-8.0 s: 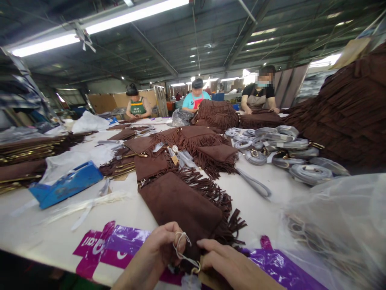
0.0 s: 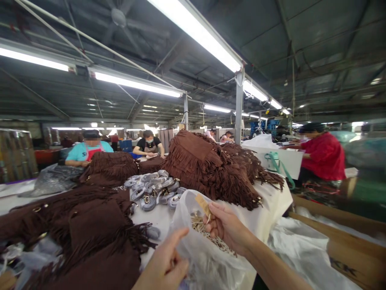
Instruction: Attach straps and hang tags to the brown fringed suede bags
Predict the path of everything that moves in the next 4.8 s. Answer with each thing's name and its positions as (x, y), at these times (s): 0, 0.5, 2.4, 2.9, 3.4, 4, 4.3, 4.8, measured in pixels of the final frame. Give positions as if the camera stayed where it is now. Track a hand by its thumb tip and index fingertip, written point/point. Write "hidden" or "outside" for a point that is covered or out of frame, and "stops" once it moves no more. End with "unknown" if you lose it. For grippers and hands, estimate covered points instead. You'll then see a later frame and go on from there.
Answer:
brown hang tag with white string: (204, 206) (193, 225) outside outside outside outside outside outside
left hand: (192, 262)/(190, 225) outside/(190, 258) outside outside outside outside outside outside
right hand: (205, 203)/(206, 211) (195, 222)/(194, 234) outside unknown

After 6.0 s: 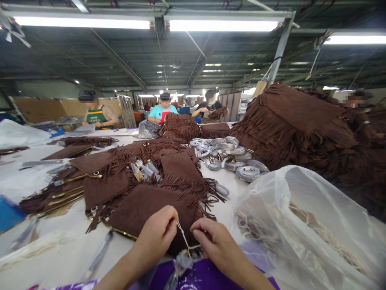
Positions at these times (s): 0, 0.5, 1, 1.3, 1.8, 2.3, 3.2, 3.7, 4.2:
brown hang tag with white string: (186, 240) (194, 243) (197, 252) (210, 259) (207, 250) (208, 249) (205, 248) (202, 237) (195, 242)
left hand: (174, 221)/(176, 229) (184, 228)/(184, 235) (172, 234)/(175, 245) (174, 227)/(175, 234) (173, 210)/(173, 218) (186, 223)/(185, 230) (183, 219)/(178, 227) (180, 224)/(178, 227) (188, 245)/(193, 257)
right hand: (194, 235)/(190, 240) (190, 222)/(190, 229) (189, 229)/(187, 238) (184, 226)/(185, 237) (180, 226)/(182, 232) (183, 215)/(183, 221) (187, 214)/(187, 213) (205, 238)/(206, 245) (199, 222)/(197, 229)

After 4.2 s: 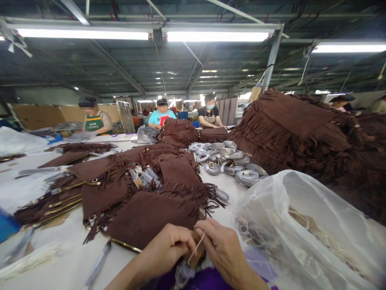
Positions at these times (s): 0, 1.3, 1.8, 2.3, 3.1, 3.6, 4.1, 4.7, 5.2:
left hand: (189, 254)/(195, 267) (130, 285)/(138, 238) (36, 266)/(54, 250) (49, 260)/(60, 244) (62, 255)/(70, 251) (59, 262)/(75, 253) (57, 261)/(77, 246) (48, 258)/(59, 245) unknown

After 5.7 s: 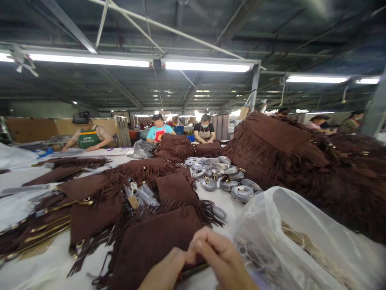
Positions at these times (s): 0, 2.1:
brown fringed suede bag: (157, 246) (163, 236)
left hand: outside/(188, 265) (186, 232)/(193, 224)
right hand: (195, 241)/(189, 257) (201, 236)/(200, 242)

